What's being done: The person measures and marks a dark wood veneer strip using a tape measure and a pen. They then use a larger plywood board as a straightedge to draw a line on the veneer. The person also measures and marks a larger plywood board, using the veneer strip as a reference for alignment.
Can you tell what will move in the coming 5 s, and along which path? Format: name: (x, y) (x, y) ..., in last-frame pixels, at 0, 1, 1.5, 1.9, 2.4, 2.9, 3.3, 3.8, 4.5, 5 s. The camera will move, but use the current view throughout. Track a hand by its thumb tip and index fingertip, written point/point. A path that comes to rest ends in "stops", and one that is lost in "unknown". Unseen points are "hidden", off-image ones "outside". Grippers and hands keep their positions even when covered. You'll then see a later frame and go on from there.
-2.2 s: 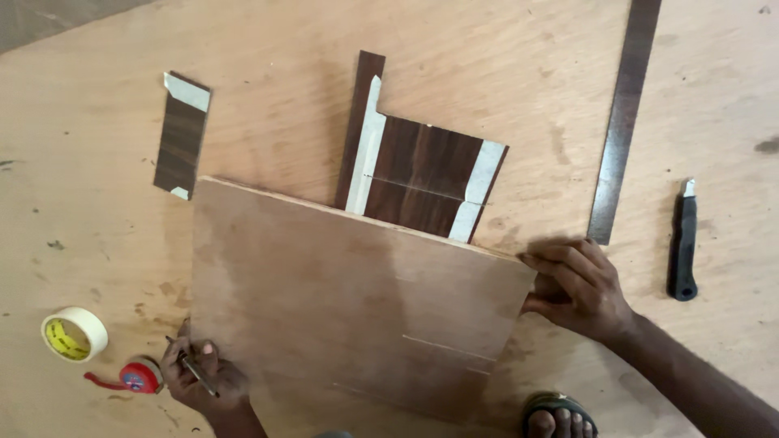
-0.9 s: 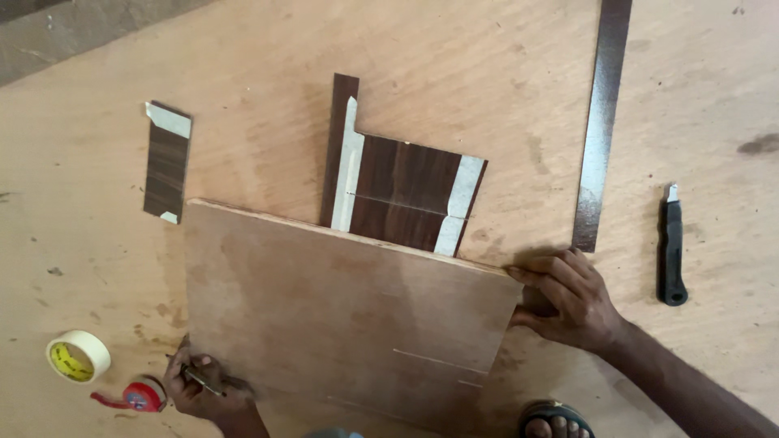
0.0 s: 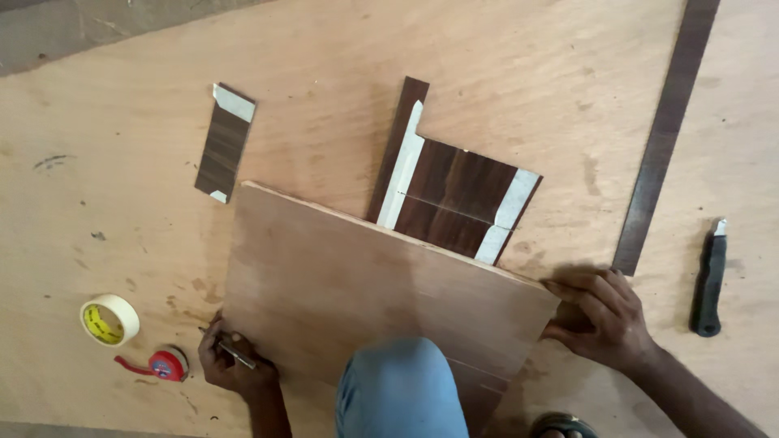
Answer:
brown plywood board: (377, 311) (370, 300) (343, 298) (332, 284) (325, 283) (327, 278) stops
black-handled cutter knife: (711, 280) (711, 280) (711, 280) (728, 261) (531, 253) (402, 234) (398, 232) (398, 232) (397, 232) (428, 242)
pen: (234, 352) (226, 358) (279, 212) (276, 189) stops
left hand: (234, 332)/(218, 326) (227, 331)/(214, 320) (262, 194)/(239, 167) (270, 182)/(250, 155) stops
right hand: (540, 329)/(550, 283) (538, 327)/(550, 281) (697, 296)/(742, 283) (724, 282)/(735, 286) (524, 263)/(526, 222) (445, 257)/(402, 220) (442, 255)/(398, 222) (444, 253)/(400, 222) (440, 253)/(397, 223) (458, 262)/(399, 220)

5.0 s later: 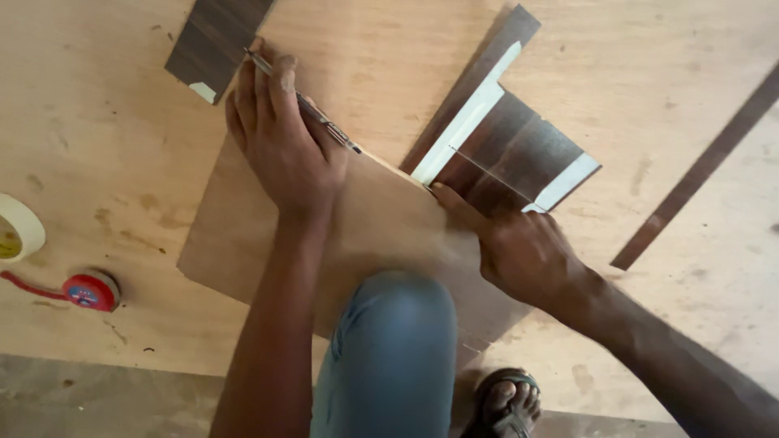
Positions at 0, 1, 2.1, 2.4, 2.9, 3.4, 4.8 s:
brown plywood board: (358, 236) (365, 242) (401, 206) (387, 216) (378, 230) (373, 225) (368, 224)
black-handled cutter knife: (467, 213) (528, 247) (725, 236) (719, 245) (585, 216) (440, 184) (439, 184)
pen: (306, 103) (314, 108) (310, 88) (312, 103) stops
left hand: (305, 100)/(286, 54) (309, 104)/(291, 53) (320, 80)/(295, 36) (312, 88)/(292, 42) (311, 97)/(292, 41) (313, 101)/(290, 43) (311, 105)/(292, 47)
right hand: (493, 239)/(440, 182) (554, 264)/(518, 219) (681, 245)/(703, 244) (692, 257)/(711, 250) (496, 234)/(462, 187) (488, 234)/(441, 188) (488, 230)/(446, 186)

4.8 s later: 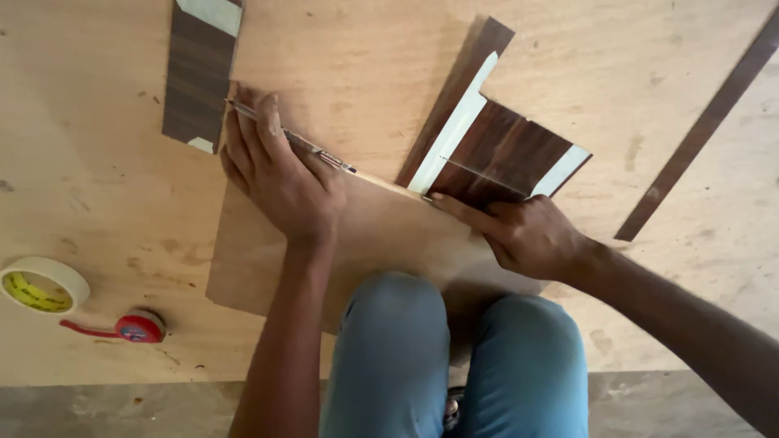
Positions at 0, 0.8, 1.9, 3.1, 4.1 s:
black-handled cutter knife: (430, 201) hidden hidden (528, 236) (424, 195)
right hand: (488, 226)/(440, 192) (500, 233)/(441, 184) (478, 228)/(430, 193) (594, 268)/(534, 223) (482, 222)/(434, 186)

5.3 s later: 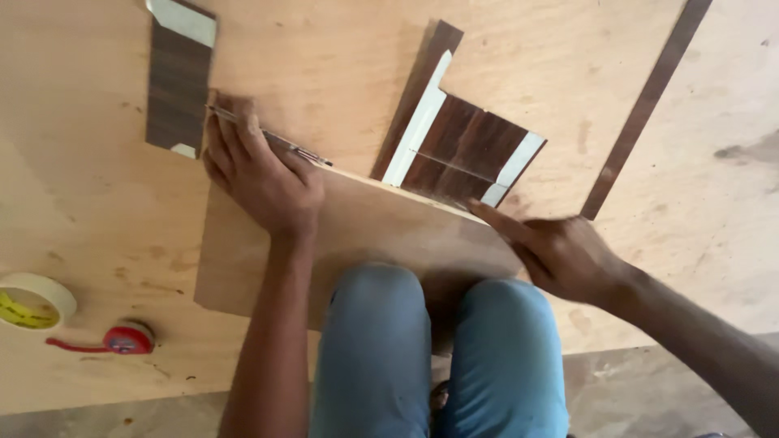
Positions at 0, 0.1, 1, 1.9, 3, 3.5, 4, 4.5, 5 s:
brown plywood board: (353, 241) (353, 242) (357, 237) (353, 247) (380, 270) (373, 269) (373, 267) (371, 288) (369, 285)
black-handled cutter knife: hidden hidden hidden hidden (636, 231) (631, 233) (626, 229) (621, 256) (621, 256)
pen: (273, 137) (273, 138) (271, 133) (280, 140) (285, 140) (283, 135) (274, 162) (280, 231) (373, 241)
left hand: (279, 143)/(244, 101) (276, 141)/(244, 98) (282, 139)/(246, 95) (279, 144)/(245, 102) (287, 144)/(251, 104) (283, 142)/(250, 109) (272, 165)/(258, 139) (285, 223)/(264, 207) (380, 228)/(375, 201)
right hand: (512, 247)/(479, 201) (478, 226)/(442, 187) (474, 218)/(420, 176) (560, 250)/(510, 208) (620, 245)/(649, 231) (612, 248)/(636, 239) (609, 239)/(630, 237) (480, 320)/(506, 302) (444, 347)/(495, 317)

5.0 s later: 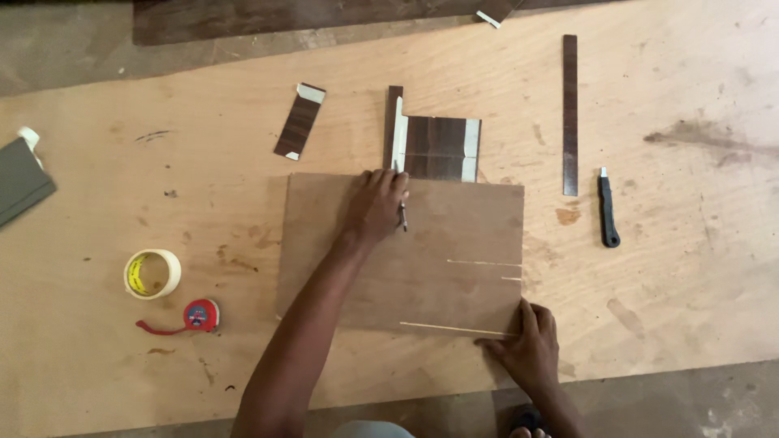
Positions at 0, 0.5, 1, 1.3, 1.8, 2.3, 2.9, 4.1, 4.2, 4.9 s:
brown plywood board: (402, 255) (402, 254) (356, 232) (230, 220) (178, 227) (177, 221) (175, 211) (249, 207) (269, 210) (335, 238)
dark veneer panel with taped edges: (435, 170) (435, 170) (435, 170) (430, 204) (430, 201) (431, 201) (432, 203) (503, 245) (513, 250) (494, 241)
pen: (403, 209) (449, 188) (293, 164) (38, 197) hidden hidden hidden (108, 150) (127, 147) (227, 183)
left hand: (406, 192)/(403, 175) (469, 194)/(448, 170) (378, 162)/(334, 140) (93, 166)/(85, 160) (14, 183)/(27, 156) (11, 178)/(31, 152) (15, 160)/(36, 165) (163, 102)/(152, 148) (186, 98)/(173, 155) (265, 150)/(247, 156)
right hand: (482, 344)/(523, 296) (488, 338)/(529, 295) (496, 286)/(524, 253) (434, 255)/(483, 232) (439, 254)/(478, 240) (443, 251)/(481, 239) (440, 200)/(483, 186) (532, 225)/(537, 218) (539, 230)/(545, 221) (552, 236)/(561, 220)

